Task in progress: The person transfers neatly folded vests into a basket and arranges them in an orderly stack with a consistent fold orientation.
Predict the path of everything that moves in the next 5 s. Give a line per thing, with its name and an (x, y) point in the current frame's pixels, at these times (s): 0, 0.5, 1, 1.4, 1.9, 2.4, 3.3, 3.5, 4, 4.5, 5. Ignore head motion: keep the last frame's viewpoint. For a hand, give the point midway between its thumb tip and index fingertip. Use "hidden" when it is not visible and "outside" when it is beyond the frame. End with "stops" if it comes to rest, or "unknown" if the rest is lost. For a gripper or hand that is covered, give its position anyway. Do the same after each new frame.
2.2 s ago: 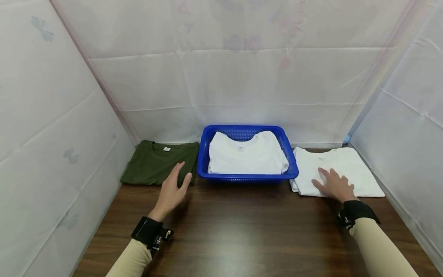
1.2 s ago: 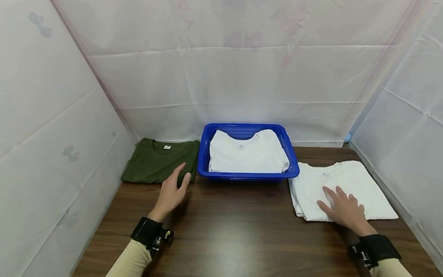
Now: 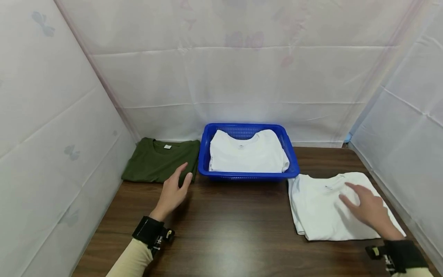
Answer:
folded white shirt: (343, 207) (340, 207) (337, 209) (334, 213) (325, 216) (308, 221) (279, 221) (272, 221) (258, 221) stops
right hand: (338, 191) (342, 181) (341, 184) (340, 188) (337, 193) (326, 196) (300, 199) (294, 200) (281, 199) (279, 199) (284, 192)

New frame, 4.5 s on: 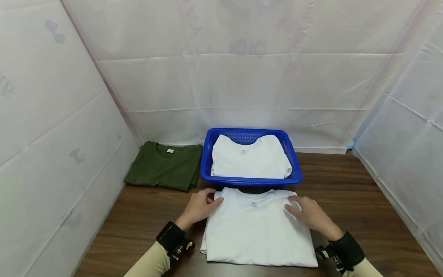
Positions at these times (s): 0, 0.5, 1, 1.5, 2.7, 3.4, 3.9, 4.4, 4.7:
folded white shirt: (258, 227) (258, 226) (258, 227) (257, 226) (255, 225) (255, 223) (254, 222) (255, 210) (254, 196)
left hand: (213, 196) (217, 197) (215, 198) (213, 199) (215, 209) (212, 209) (210, 209) (207, 201) (205, 187)
right hand: (282, 205) (286, 198) (290, 197) (283, 194) (280, 208) (286, 209) (288, 209) (295, 199) (297, 191)

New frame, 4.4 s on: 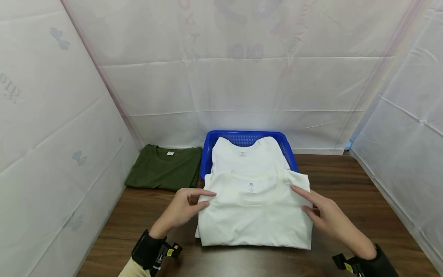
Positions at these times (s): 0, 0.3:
folded white shirt: (254, 209) (253, 196)
left hand: (207, 201) (205, 188)

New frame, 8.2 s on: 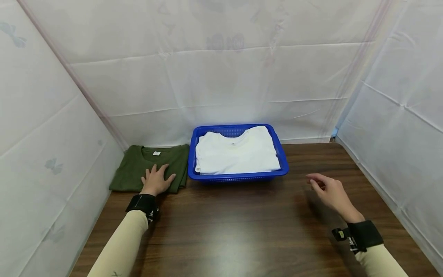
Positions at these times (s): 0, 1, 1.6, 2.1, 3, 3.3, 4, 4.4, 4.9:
folded olive green shirt: (151, 168) (144, 193) (145, 211) (144, 217) (145, 219) (146, 224) (153, 226) (169, 226) (192, 226)
left hand: (164, 170) (161, 196) (165, 215) (153, 205) (139, 197) (139, 199) (128, 200) (141, 201) (159, 203)
right hand: (305, 180) (301, 181) (299, 182) (300, 182) (298, 183) (297, 184) (294, 186) stops

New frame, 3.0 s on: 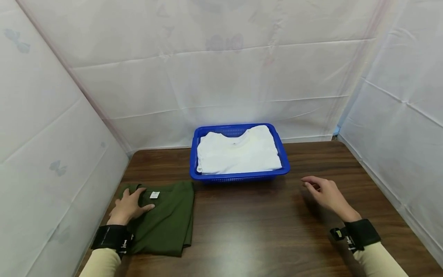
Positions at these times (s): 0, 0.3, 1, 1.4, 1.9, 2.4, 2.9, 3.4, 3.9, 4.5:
folded olive green shirt: (148, 219) (149, 224) (156, 226) (172, 226) (195, 225) (210, 225) (226, 223) (238, 223) (247, 222) (248, 222)
left hand: (142, 197) (142, 199) (131, 200) (143, 202) (161, 203) (175, 201) (190, 201) (200, 198) (208, 198) (209, 198)
right hand: (299, 182) (298, 183) (296, 185) (294, 187) (294, 188) (292, 189) (286, 187) (280, 189) (272, 191) (269, 190)

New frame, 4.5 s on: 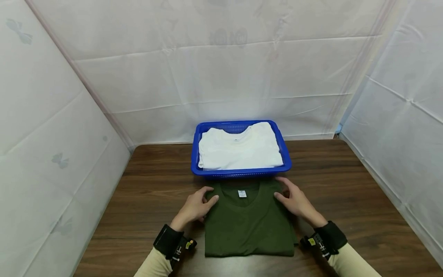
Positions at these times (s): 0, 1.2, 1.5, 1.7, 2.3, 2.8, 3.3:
left hand: (210, 194) (213, 199) (213, 199) (212, 200) (211, 205) (210, 208) (207, 204)
right hand: (271, 187) (264, 196) (265, 196) (265, 197) (270, 200) (272, 200) (277, 194)

